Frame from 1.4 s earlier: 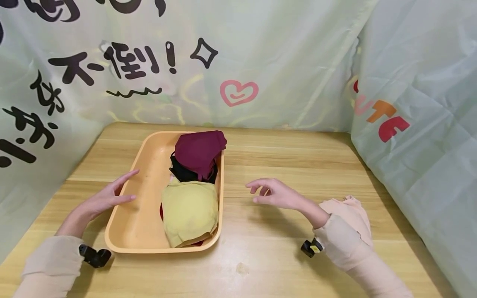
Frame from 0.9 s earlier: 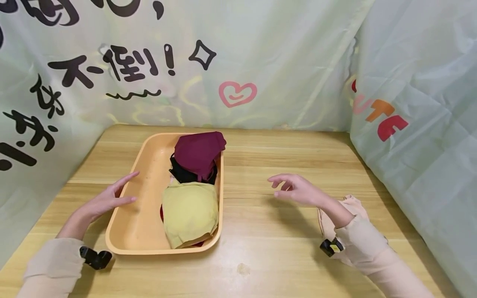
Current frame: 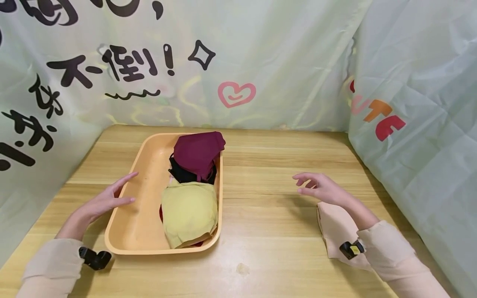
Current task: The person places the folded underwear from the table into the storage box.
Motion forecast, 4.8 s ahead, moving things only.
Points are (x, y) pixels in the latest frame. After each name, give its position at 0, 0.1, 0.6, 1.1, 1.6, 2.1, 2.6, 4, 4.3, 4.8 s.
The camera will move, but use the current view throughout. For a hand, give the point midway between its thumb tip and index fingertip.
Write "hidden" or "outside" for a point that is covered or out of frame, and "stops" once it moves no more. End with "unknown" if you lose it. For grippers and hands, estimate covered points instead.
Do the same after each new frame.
folded pale pink underwear: (341, 228) (341, 228) (341, 228) (341, 228) (341, 228) (341, 228) (338, 220) (298, 193) (295, 191) (292, 191)
right hand: (300, 186) (303, 186) (316, 187) (326, 188) (339, 193) (347, 202) (348, 210) (315, 182) (309, 179) (303, 176)

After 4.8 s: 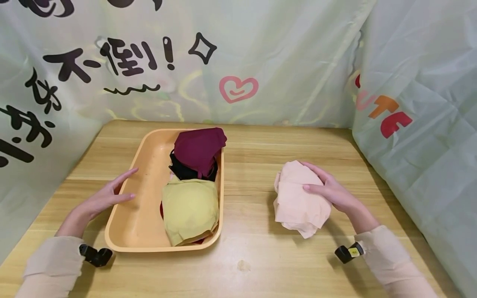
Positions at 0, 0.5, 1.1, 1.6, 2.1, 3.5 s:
folded pale pink underwear: (301, 199) (290, 194) (265, 190) (248, 185) (226, 184) (188, 208)
right hand: (306, 174) (295, 166) (268, 166) (251, 161) (230, 159) (186, 186)

